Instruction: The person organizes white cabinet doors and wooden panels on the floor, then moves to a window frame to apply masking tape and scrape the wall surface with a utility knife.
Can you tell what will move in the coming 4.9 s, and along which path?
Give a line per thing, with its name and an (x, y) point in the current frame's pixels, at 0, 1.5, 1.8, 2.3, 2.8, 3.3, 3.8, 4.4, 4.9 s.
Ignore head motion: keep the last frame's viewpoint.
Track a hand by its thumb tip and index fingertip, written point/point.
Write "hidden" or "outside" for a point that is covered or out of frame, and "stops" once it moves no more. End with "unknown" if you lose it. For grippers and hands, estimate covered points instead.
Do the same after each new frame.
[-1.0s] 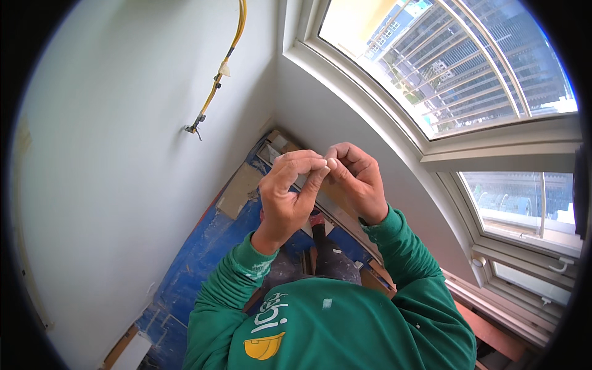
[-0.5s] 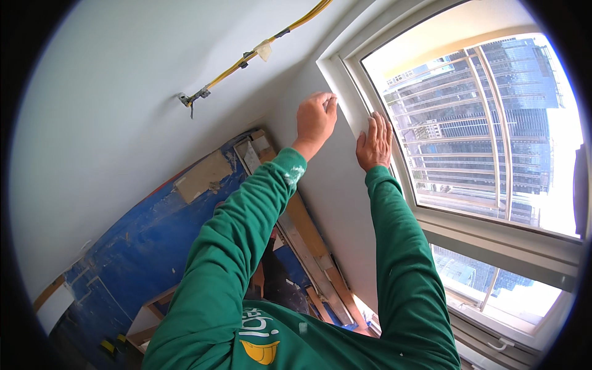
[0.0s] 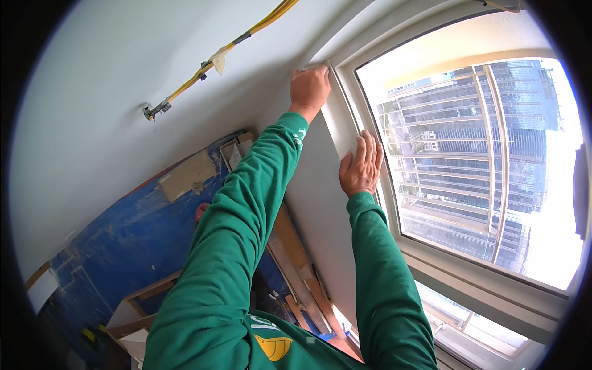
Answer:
left hand: (327, 71)/(325, 74) (328, 64)/(320, 71) (324, 63)/(316, 71) (306, 195)/(304, 187) (170, 238)/(170, 236) (328, 257)/(333, 256) (376, 261)/(394, 257) (375, 260)/(393, 254) (372, 251)/(392, 244)
right hand: (352, 154)/(360, 136) (354, 155)/(362, 136) (349, 156)/(357, 136) (333, 136)/(342, 118) (266, 304)/(270, 299) (227, 299)/(220, 295) (210, 310)/(204, 308) (262, 328)/(261, 323) (312, 349)/(313, 352)

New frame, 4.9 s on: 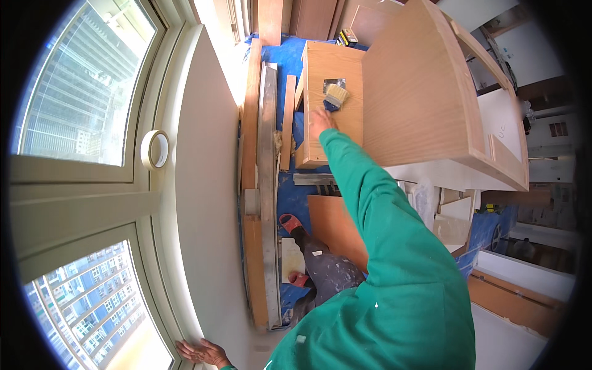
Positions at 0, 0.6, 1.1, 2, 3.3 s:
flat metal scraper blade: (334, 84) (342, 95) (334, 94) (314, 99) outside
paintbrush with blue and yellow handle: (331, 105) (347, 138) (347, 138) (347, 138) hidden
left hand: (200, 340)/(181, 341) (198, 338)/(179, 341) (202, 338)/(182, 339) (202, 328)/(182, 330) outside
right hand: (309, 123)/(311, 112) (337, 97)/(353, 91) (327, 104)/(330, 90) (323, 97)/(325, 98) outside

